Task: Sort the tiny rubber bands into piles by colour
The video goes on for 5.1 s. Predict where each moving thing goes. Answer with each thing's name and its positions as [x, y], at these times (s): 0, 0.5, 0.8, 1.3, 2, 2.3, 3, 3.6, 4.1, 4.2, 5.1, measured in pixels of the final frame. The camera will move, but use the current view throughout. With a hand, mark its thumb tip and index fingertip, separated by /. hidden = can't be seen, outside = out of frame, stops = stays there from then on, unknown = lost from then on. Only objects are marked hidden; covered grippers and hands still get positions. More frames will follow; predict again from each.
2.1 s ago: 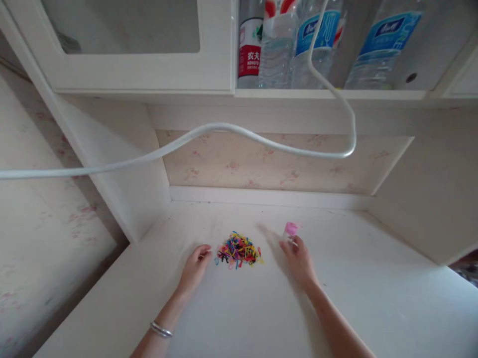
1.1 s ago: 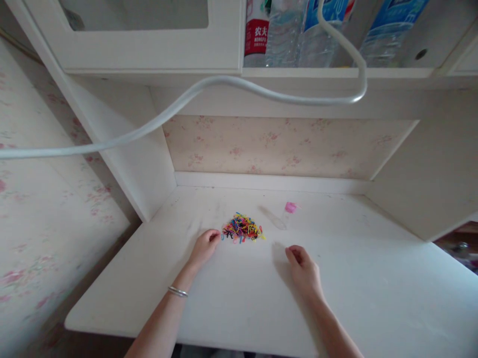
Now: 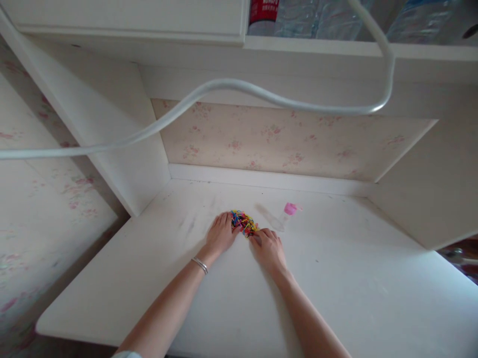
light blue rubber band: [217, 234] [217, 234] [217, 234] [220, 231] [219, 232] [219, 232] [216, 229] [217, 229] [207, 234] [200, 240] [195, 249]
red rubber band: hidden hidden hidden hidden hidden hidden [241, 234] [245, 233] [246, 238] [244, 240] [213, 252]
left hand: [241, 227]/[234, 214] [213, 224]/[213, 220] [211, 233]/[214, 234] [216, 239]/[223, 236] [217, 241]/[219, 237] [217, 240]/[219, 234] [214, 239]/[214, 241] [214, 232]/[215, 230] [203, 237]/[203, 238] [196, 244]/[196, 245] [194, 255]/[197, 252]
right hand: [253, 237]/[253, 236] [262, 240]/[260, 243] [250, 252]/[247, 256] [249, 254]/[246, 258] [249, 254]/[246, 258] [250, 254]/[247, 258] [246, 239]/[243, 238] [249, 236]/[244, 237] [251, 241]/[246, 241] [249, 244]/[244, 245] [215, 253]/[212, 259]

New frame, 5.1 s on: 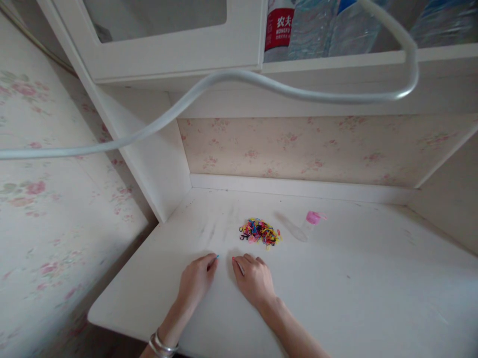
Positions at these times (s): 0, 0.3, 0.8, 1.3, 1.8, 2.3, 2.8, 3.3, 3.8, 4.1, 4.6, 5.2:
curled black rubber band: hidden hidden hidden hidden [244, 237] [245, 237] [242, 236] [246, 255] [242, 261] [236, 254] [237, 258] [237, 258]
left hand: [216, 261]/[219, 258] [216, 261]/[217, 256] [213, 258]/[216, 259] [224, 271]/[223, 271] [228, 260]/[228, 267] [243, 241]/[243, 242] [240, 236]/[239, 239] [246, 256]/[245, 262] [241, 258]/[240, 265] [234, 250]/[233, 256] [231, 245]/[225, 260] [211, 239]/[208, 249]
right hand: [237, 260]/[234, 266] [234, 262]/[232, 268] [233, 263]/[232, 270] [262, 267]/[258, 275] [278, 274]/[274, 282] [279, 270]/[273, 276] [279, 270]/[273, 276] [279, 270]/[273, 277] [278, 270]/[272, 275] [278, 270]/[273, 277] [277, 270]/[272, 277] [273, 259]/[270, 259]

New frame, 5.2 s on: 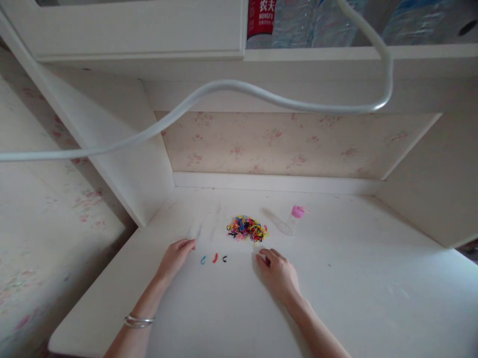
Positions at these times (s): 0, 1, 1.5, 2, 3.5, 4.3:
curled black rubber band: [225, 259] [225, 259] [225, 259] [232, 264] [236, 261] [236, 261]
yellow rubber band: [257, 250] [245, 259] [244, 259] [246, 259] [254, 258] [255, 260]
left hand: [197, 242]/[194, 252] [213, 266]/[218, 265] [215, 265]/[221, 262] [229, 268]/[233, 263] [199, 255]/[201, 253] [206, 253]/[200, 269]
right hand: [261, 257]/[258, 257] [250, 266]/[246, 268] [250, 265]/[245, 267] [253, 266]/[248, 267] [261, 262]/[257, 267] [267, 244]/[264, 244]

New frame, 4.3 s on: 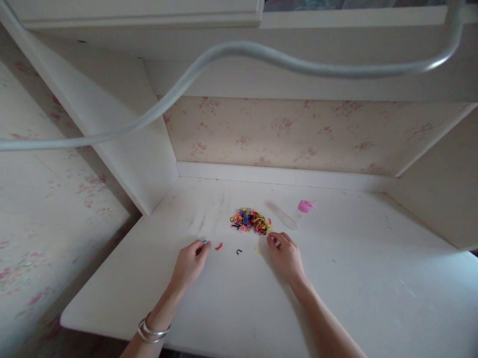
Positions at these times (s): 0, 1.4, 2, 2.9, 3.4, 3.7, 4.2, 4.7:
yellow rubber band: [268, 234] [272, 230] [261, 247] [260, 248] [258, 249] [257, 251] [255, 250] [260, 250]
left hand: [209, 243]/[203, 258] [211, 243]/[201, 257] [212, 243]/[202, 256] [196, 235]/[193, 250] [194, 235]/[190, 249] [197, 236]/[192, 250] stops
right hand: [271, 237]/[267, 236] [278, 231]/[272, 233] [268, 250]/[261, 251] [269, 249]/[264, 253] [267, 255]/[261, 255] [262, 258]/[258, 259] [255, 257]/[256, 255] [264, 253]/[261, 259]

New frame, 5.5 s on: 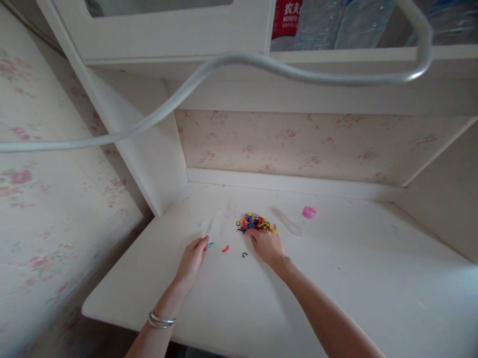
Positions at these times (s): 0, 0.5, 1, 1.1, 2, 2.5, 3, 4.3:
pink rubber band: [248, 233] [250, 233] [279, 251] [285, 257] [282, 259] stops
left hand: [210, 237]/[204, 250] [210, 237]/[205, 250] [209, 236]/[205, 248] [210, 236]/[206, 248] [251, 237]/[252, 236] [252, 236]/[252, 238] [249, 232]/[250, 234] [223, 237]/[223, 238]
right hand: [252, 236]/[250, 235] [253, 232]/[252, 235] [283, 251]/[278, 253] [290, 258]/[284, 260] [299, 254]/[293, 254] stops

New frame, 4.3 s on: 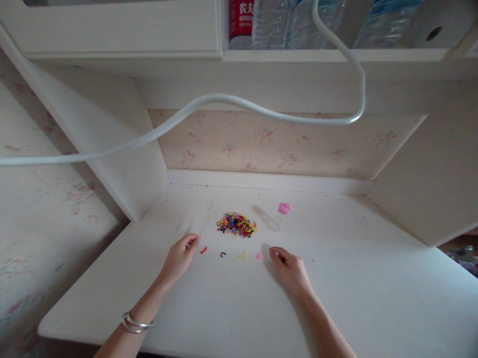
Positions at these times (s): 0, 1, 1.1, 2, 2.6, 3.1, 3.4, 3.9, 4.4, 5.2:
black rubber band: hidden [218, 229] [218, 227] [218, 240] [218, 240] [218, 240] [218, 240] [218, 240] [220, 240] [225, 251]
left hand: [199, 238]/[200, 239] [187, 241]/[191, 243] [187, 241]/[191, 244] [188, 242]/[192, 245] [189, 242]/[192, 244] [191, 242]/[192, 244] [190, 243]/[192, 245] [193, 244]/[195, 246] [217, 239]/[219, 241] [222, 251]/[224, 254]
right hand: [272, 252]/[269, 253] [217, 233]/[218, 237] [218, 228]/[220, 232] unknown

